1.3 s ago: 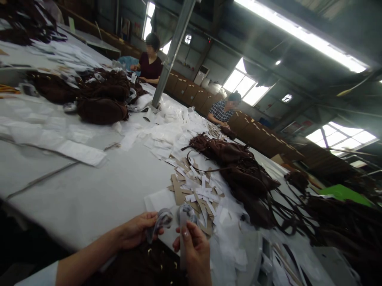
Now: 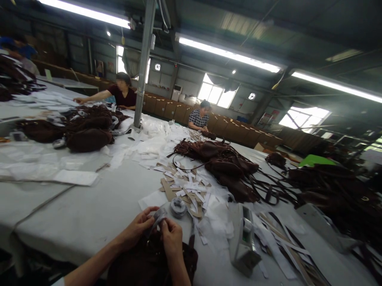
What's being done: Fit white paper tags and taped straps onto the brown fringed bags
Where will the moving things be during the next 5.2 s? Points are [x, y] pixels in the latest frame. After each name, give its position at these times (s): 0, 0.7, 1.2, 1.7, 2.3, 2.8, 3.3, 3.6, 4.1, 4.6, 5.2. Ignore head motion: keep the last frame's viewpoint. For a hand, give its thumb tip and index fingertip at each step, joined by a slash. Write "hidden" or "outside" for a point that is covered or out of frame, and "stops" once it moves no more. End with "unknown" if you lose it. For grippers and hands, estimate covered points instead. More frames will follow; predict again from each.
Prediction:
brown fringed bag: [150, 264] [150, 263] [150, 262] [145, 270] [141, 276] [138, 282] [141, 276] [138, 278] [139, 283] [140, 284] [137, 281]
left hand: [156, 218]/[159, 211] [159, 219]/[159, 213] [159, 221]/[159, 208] [157, 223]/[160, 213] [162, 223]/[162, 223] [161, 228]/[160, 228] [159, 230]/[159, 230] [161, 226]/[159, 228] [159, 218]/[156, 224] [160, 215]/[156, 224] [158, 224]/[157, 227]
right hand: [162, 219]/[158, 220] [163, 225]/[162, 218] [166, 224]/[164, 220] [160, 227]/[157, 224] [163, 228]/[167, 223] [164, 229]/[163, 227] [162, 218]/[164, 215] [160, 225]/[161, 213] [159, 229]/[159, 220] [151, 233]/[159, 223] [161, 219]/[162, 204]

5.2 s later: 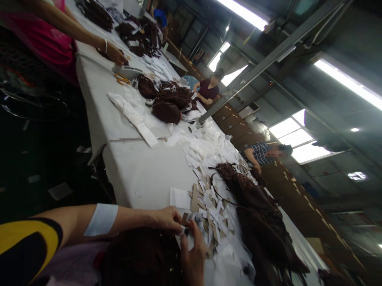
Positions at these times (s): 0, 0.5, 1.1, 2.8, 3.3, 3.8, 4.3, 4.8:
brown fringed bag: [143, 259] [145, 258] [145, 252] [149, 257] [154, 270] [157, 277] [156, 274] [152, 273]
white and brown paper tag: [185, 218] [183, 224] hidden [180, 224] [183, 219] [185, 229] [184, 226] [185, 225]
left hand: [182, 232]/[178, 233] [185, 233]/[176, 232] [187, 223]/[182, 227] [185, 225]/[184, 227] [184, 225]/[179, 230] [184, 231]/[177, 237] [183, 230]/[177, 236] [186, 230]/[177, 233]
right hand: [185, 230]/[193, 217] [187, 227]/[183, 226] [184, 232]/[183, 224] [183, 225]/[182, 224] outside outside outside outside

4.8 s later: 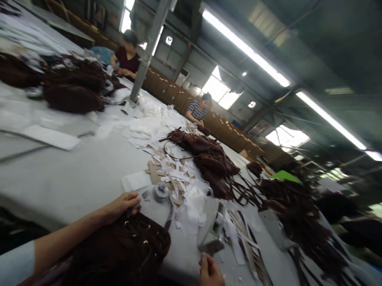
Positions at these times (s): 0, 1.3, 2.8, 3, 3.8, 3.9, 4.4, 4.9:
brown fringed bag: [122, 253] [117, 239] [128, 235] [128, 234] [133, 231] [130, 235] [123, 254] [126, 251]
white and brown paper tag: [142, 196] [140, 198] [140, 193] [141, 192] [141, 193] [138, 190] [136, 190] [120, 187]
left hand: [143, 199]/[139, 207] [137, 191]/[138, 200] [141, 198]/[140, 200] [142, 197]/[143, 195] [143, 195]/[146, 192] [143, 193]/[145, 193] [142, 187]/[141, 180] [151, 255]/[142, 260]
right hand: [202, 251]/[199, 255] [140, 197]/[137, 198] [143, 198]/[141, 196] [143, 198]/[142, 194] [142, 195]/[138, 192] [151, 193]/[150, 190] [150, 243]/[146, 240] [151, 263]/[153, 249]

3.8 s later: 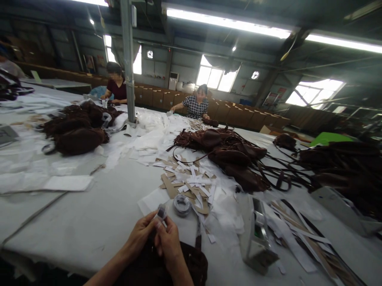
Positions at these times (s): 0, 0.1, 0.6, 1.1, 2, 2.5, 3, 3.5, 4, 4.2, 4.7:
brown fringed bag: [159, 266] [156, 271] outside outside outside outside outside outside outside outside outside
white and brown paper tag: [162, 213] [159, 211] [156, 212] [140, 214] stops
left hand: [159, 220]/[164, 214] [158, 217]/[163, 215] [155, 210]/[154, 202] outside [160, 240]/[156, 252] [161, 232]/[159, 246] [159, 227]/[155, 244] [158, 232]/[154, 246] [177, 281]/[188, 269] [182, 251]/[182, 256] [179, 228]/[175, 238]
right hand: [157, 220]/[155, 216] [167, 215]/[167, 210] [178, 281]/[175, 275] outside/[188, 284] [161, 270]/[164, 244] outside outside [161, 278]/[163, 283] [183, 271]/[181, 283] [195, 260]/[193, 272] outside

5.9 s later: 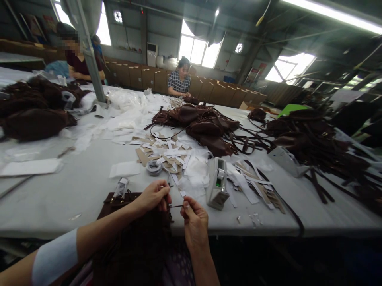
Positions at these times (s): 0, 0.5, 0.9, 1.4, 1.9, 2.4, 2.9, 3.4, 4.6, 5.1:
brown fringed bag: [133, 237] [134, 241] [135, 240] [137, 242] [133, 235] [132, 233] [131, 234] [130, 231] [131, 231] [131, 228]
left hand: [174, 186]/[169, 192] [182, 217]/[183, 210] [180, 220]/[175, 226] [175, 225]/[178, 219] [155, 245]/[169, 237] [127, 261]/[129, 245] [119, 242]/[117, 253] [136, 246]/[136, 252] [90, 234]/[89, 230] [85, 258]/[87, 264]
right hand: [185, 200]/[186, 197] [174, 236]/[170, 236] [196, 229]/[192, 232] [162, 252]/[174, 224] [184, 252]/[180, 259] [150, 255]/[148, 244] [149, 244]/[145, 250] [160, 230]/[158, 234] [173, 220]/[178, 212] [114, 244]/[108, 251]

